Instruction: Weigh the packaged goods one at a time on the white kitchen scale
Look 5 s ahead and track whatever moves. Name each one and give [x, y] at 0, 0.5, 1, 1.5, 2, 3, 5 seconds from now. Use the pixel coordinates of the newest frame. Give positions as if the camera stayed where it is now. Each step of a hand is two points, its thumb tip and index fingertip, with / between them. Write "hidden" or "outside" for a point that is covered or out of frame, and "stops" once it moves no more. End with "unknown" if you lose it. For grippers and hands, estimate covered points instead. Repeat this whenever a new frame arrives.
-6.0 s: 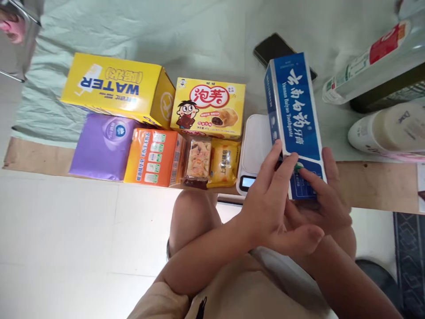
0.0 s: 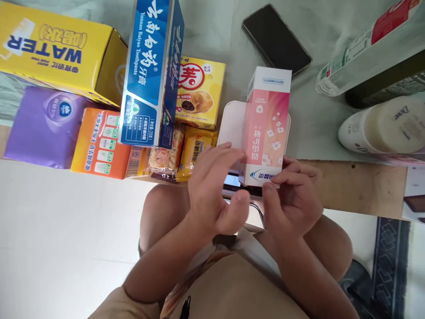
pink floral toothpaste box: [268, 125] [265, 133] [265, 133] [264, 127] [211, 71] [167, 85] hidden
left hand: [255, 195]/[254, 157] [216, 187]/[231, 149] [220, 191]/[225, 143] [252, 176]/[255, 158] [227, 181]/[222, 148] [142, 171]/[118, 168] unknown
right hand: [261, 181]/[265, 184] [296, 180]/[300, 175] [294, 175]/[297, 170] [279, 174]/[273, 149] [254, 164]/[267, 124] [202, 129]/[201, 109] unknown

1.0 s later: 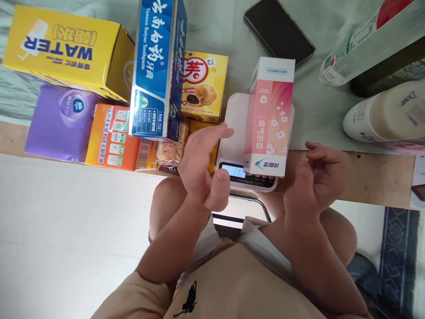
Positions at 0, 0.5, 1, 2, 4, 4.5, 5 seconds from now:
pink floral toothpaste box: [271, 117] [268, 113] [218, 55] [173, 77] hidden [196, 68] [196, 68]
silver and black R&O toothpaste box: hidden hidden hidden hidden hidden [289, 109] [266, 124]
left hand: [228, 175]/[232, 129] [257, 164]/[259, 147] [234, 165]/[229, 133] [154, 158]/[134, 153] unknown
right hand: [298, 164]/[301, 159] [283, 162]/[277, 139] [259, 151]/[271, 111] [207, 119]/[206, 101] unknown

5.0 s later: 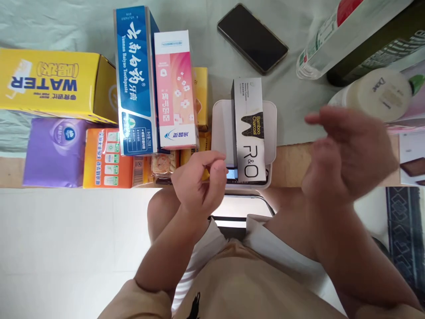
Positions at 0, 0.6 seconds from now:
left hand: [221, 162]/[230, 161] [209, 162]/[220, 177]
right hand: [310, 141]/[305, 116] [318, 124]/[312, 106]

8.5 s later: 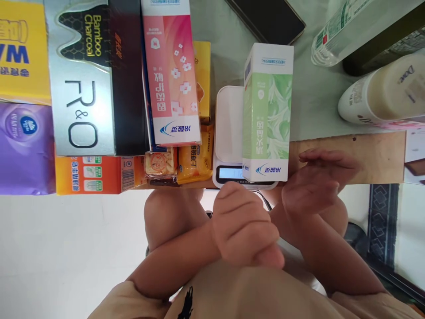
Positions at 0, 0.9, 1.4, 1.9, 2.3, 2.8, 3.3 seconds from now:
silver and black R&O toothpaste box: [90, 64] [90, 64] [90, 64] [84, 56] [65, 49] [39, 41] hidden
green toothpaste box: [269, 113] [219, 86] [171, 59] [173, 65] [168, 55] [162, 43] [162, 43]

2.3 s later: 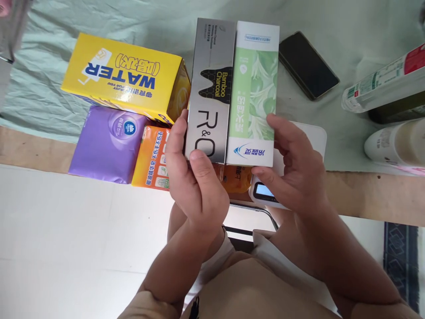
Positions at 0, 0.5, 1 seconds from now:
right hand: [248, 175]/[269, 118] [268, 182]/[296, 114] outside

